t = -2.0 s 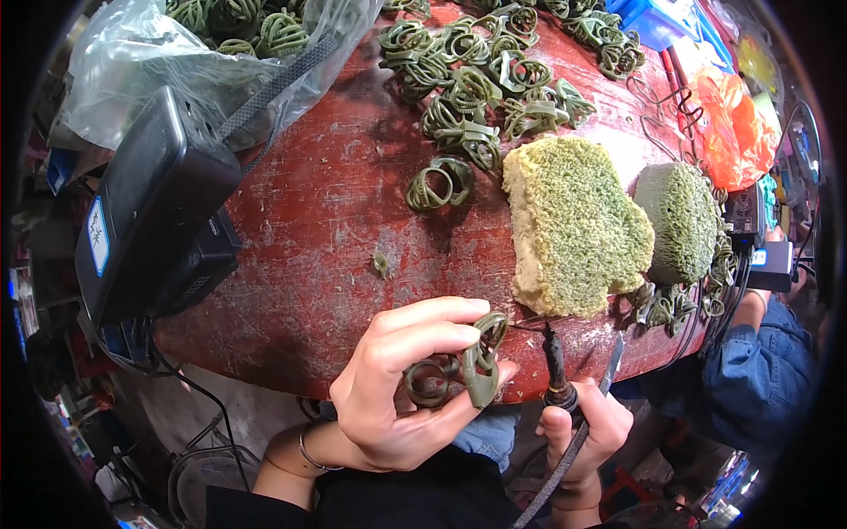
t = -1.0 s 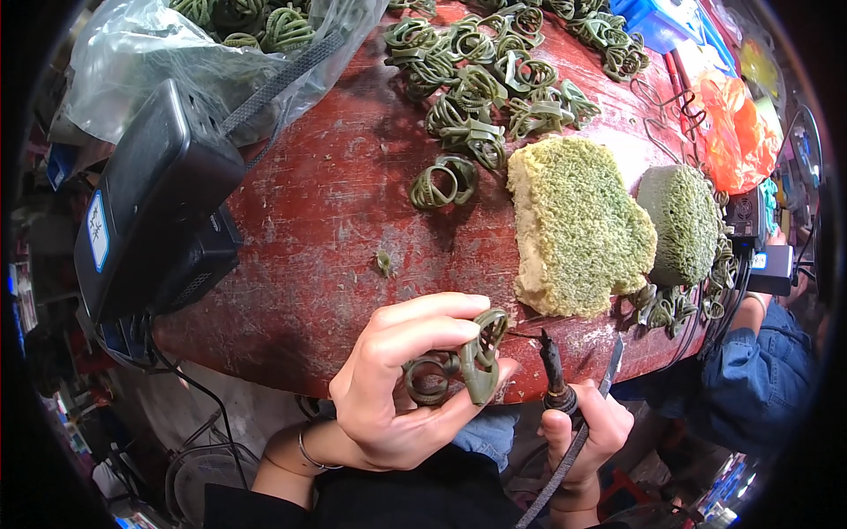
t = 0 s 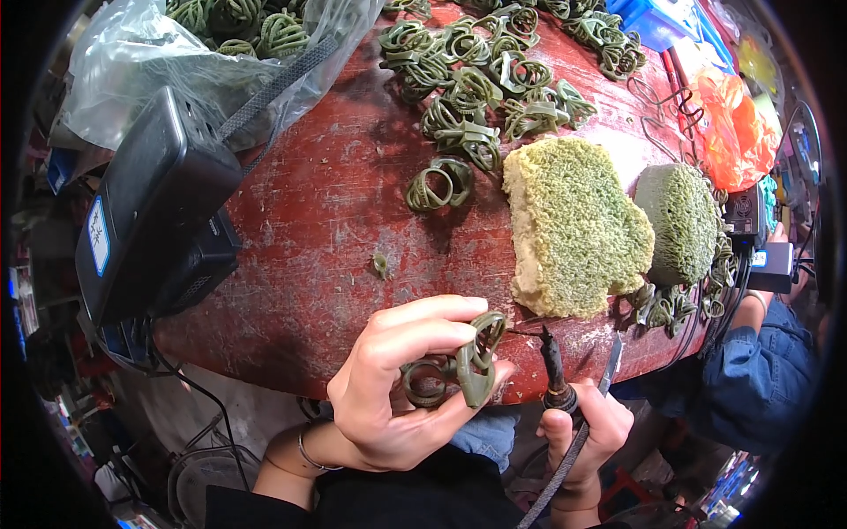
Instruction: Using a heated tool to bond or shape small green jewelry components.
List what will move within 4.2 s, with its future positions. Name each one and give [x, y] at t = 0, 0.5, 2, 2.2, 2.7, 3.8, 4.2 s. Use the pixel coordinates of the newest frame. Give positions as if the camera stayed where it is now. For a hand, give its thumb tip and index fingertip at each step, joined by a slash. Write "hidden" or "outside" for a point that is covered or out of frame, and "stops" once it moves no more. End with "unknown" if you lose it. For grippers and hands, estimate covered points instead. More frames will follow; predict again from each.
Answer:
black heated wax pen: [556, 378] [558, 378] [664, 310] [666, 316] [591, 385] [558, 377] [558, 377]
scalpel with gray wrapped handle: [578, 440] [578, 440] [644, 394] [644, 398] [605, 441] [584, 438] [584, 438]
pair of green wax rings: hidden hidden [443, 358] [442, 361] [470, 364] stops
right hand: [525, 412]/[550, 393] [527, 411]/[550, 392] [642, 338]/[647, 346] [642, 341]/[647, 350] [563, 415]/[582, 394] [531, 410]/[552, 390] [533, 409]/[551, 391]

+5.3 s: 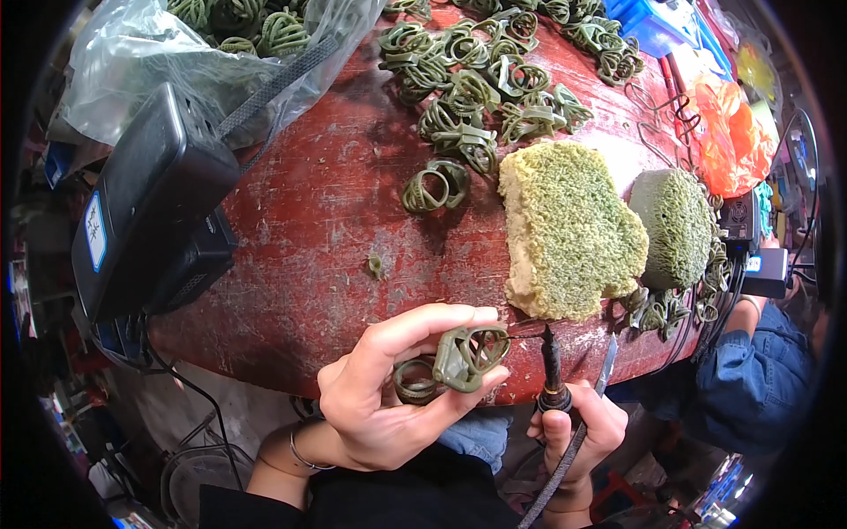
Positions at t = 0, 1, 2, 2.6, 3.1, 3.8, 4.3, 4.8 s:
black heated wax pen: [552, 380] [553, 382] [568, 383] [576, 377] [578, 375] [587, 362] [574, 366] [564, 363]
pair of green wax rings: [457, 362] [456, 360] [461, 361] [476, 355] [476, 353] [495, 399] [433, 346] [437, 248]
left hand: [488, 376]/[452, 303] [490, 373]/[449, 300] [477, 366]/[470, 307] [468, 365]/[478, 312] [479, 359]/[478, 312] [474, 402]/[414, 298] [459, 382]/[469, 291] [430, 236]/[448, 194]
right hand: [535, 410]/[547, 394] [527, 415]/[546, 397] [543, 411]/[549, 393] [556, 405]/[554, 391] [564, 402]/[554, 390] [572, 403]/[557, 391] [561, 397]/[553, 387] [555, 399]/[547, 384]

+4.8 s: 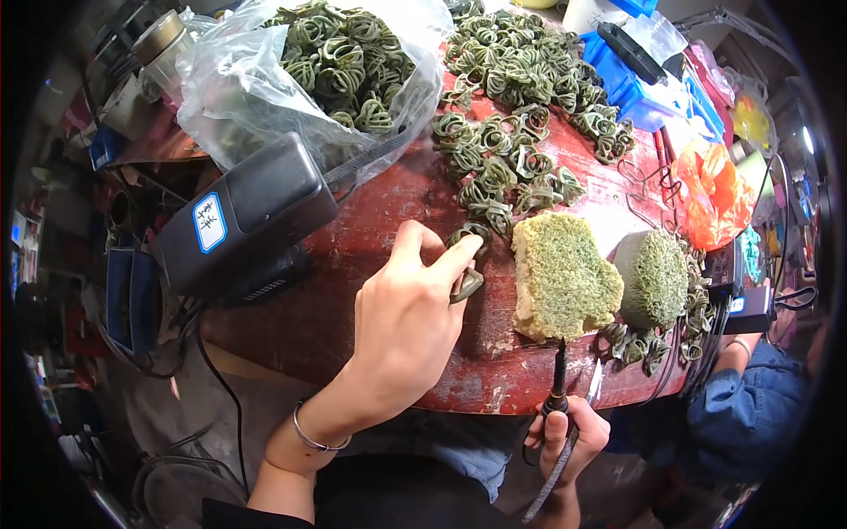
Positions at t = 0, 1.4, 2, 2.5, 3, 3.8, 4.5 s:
black heated wax pen: [559, 386] [601, 385] [565, 399] [565, 399] [544, 398] [533, 398] [535, 399]
scalpel with gray wrapped handle: [569, 443] [601, 438] [573, 438] [573, 440] [566, 438] stops
pair of green wax rings: [472, 237] [495, 348] [493, 348] [494, 348] [490, 343] hidden hidden
left hand: [461, 276]/[477, 246] [517, 377]/[482, 311] [510, 370]/[498, 311] [508, 371]/[497, 309] [502, 369]/[491, 307] unknown
right hand: [549, 411]/[545, 408] [575, 400]/[594, 405] [538, 419]/[549, 407] [537, 418]/[548, 406] [509, 417]/[543, 402] [501, 419]/[540, 403] [502, 419]/[540, 403]

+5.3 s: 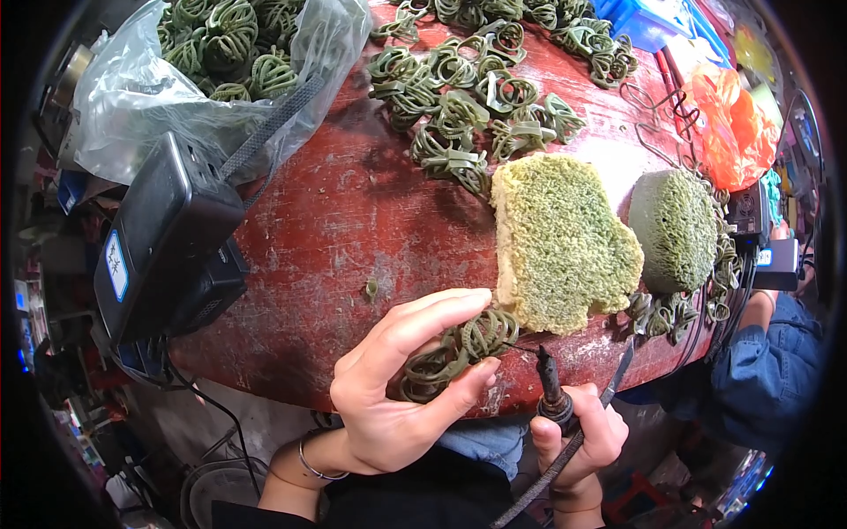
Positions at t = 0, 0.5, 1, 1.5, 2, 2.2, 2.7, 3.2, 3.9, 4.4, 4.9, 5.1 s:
black heated wax pen: [552, 390] [549, 391] [563, 399] [618, 408] [630, 357] [641, 356] [591, 392] [552, 394] [548, 394] [578, 397] [593, 398] [613, 412]
scalpel with gray wrapped handle: [578, 436] [577, 437] [584, 439] [613, 452] [626, 423] [631, 427] [595, 447] [569, 444] [567, 444] [580, 445] [585, 456] [575, 464]
pair of green wax rings: [468, 346] [468, 345] [468, 346] [468, 346] [472, 346] [476, 346] [470, 350] [470, 351] [470, 349] [470, 348] [487, 375] [500, 399]
yellow-green sponge: [564, 242] [564, 242] [564, 242] [564, 242] [564, 242] [593, 252] [558, 253] stops
right hand: [510, 418]/[549, 395] [518, 421]/[551, 397] [523, 428]/[553, 399] [606, 443]/[585, 414] [611, 377]/[633, 369] [609, 381]/[630, 374] [566, 419]/[579, 394] [509, 422]/[540, 397] [522, 422]/[541, 396] [542, 426]/[547, 401] [545, 434]/[544, 395] [519, 432]/[540, 387]

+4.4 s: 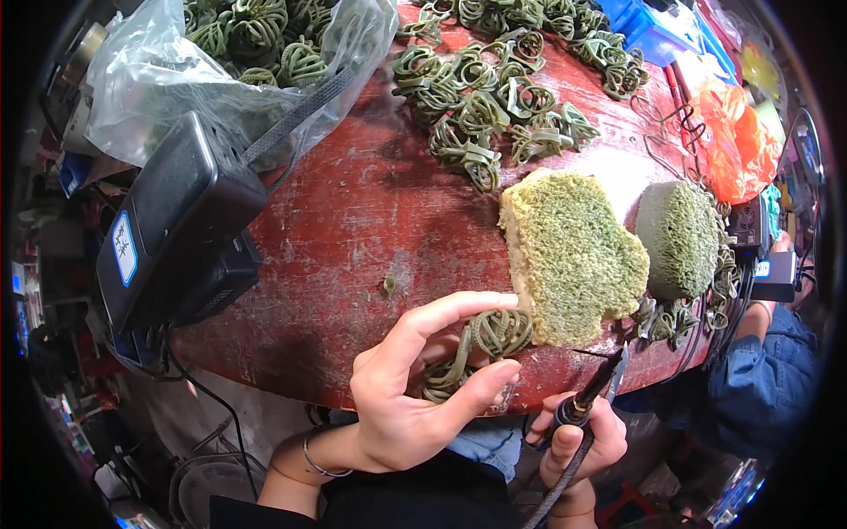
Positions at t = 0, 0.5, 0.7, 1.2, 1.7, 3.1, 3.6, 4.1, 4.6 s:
black heated wax pen: [584, 398] [600, 398] [619, 411] [623, 404] [629, 405] [620, 412] [626, 436] [633, 414] [638, 415]
scalpel with gray wrapped handle: [585, 444] [591, 454] [583, 462] [587, 462] [594, 461] [586, 467] [590, 482] [602, 477] [604, 478]
pair of green wax rings: [486, 345] [503, 372] [513, 397] [525, 396] [528, 404] [518, 408] [514, 420] [515, 433] [516, 430]
left hand: [508, 370]/[480, 294] [502, 389]/[509, 312] [499, 401]/[526, 346] [532, 395]/[535, 365] [528, 430]/[536, 363] [520, 435]/[522, 367] [516, 442]/[533, 381] [506, 439]/[535, 402] [508, 438]/[523, 412]
right hand: [550, 425]/[552, 402] [555, 432]/[552, 395] [529, 430]/[550, 387] [532, 423]/[546, 387] [540, 423]/[557, 411] [530, 429]/[538, 411] [535, 444]/[539, 427] [553, 438]/[546, 421] [555, 428]/[560, 405]

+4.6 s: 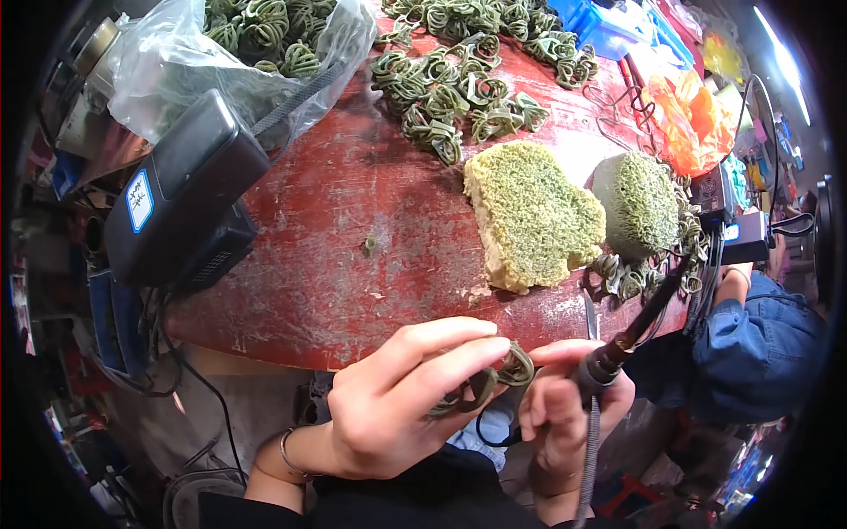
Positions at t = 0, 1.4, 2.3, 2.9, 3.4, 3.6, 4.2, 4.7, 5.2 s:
black heated wax pen: [615, 352] [613, 324] [541, 355] [540, 362] [539, 360] [544, 361] [541, 365] [546, 360] [539, 359]
scalpel with gray wrapped handle: [594, 421] [588, 395] [574, 402] stops
pair of green wax rings: [496, 374] [520, 362] [437, 332] [441, 329] [442, 333] stops
left hand: [490, 386]/[498, 346] [525, 402]/[511, 316] [456, 317]/[450, 295] [455, 314]/[447, 293] [442, 330]/[449, 287] unknown
right hand: [534, 371]/[536, 351] [550, 341]/[543, 328] [507, 392]/[547, 360] [508, 397]/[549, 365] [507, 396]/[550, 365] stops

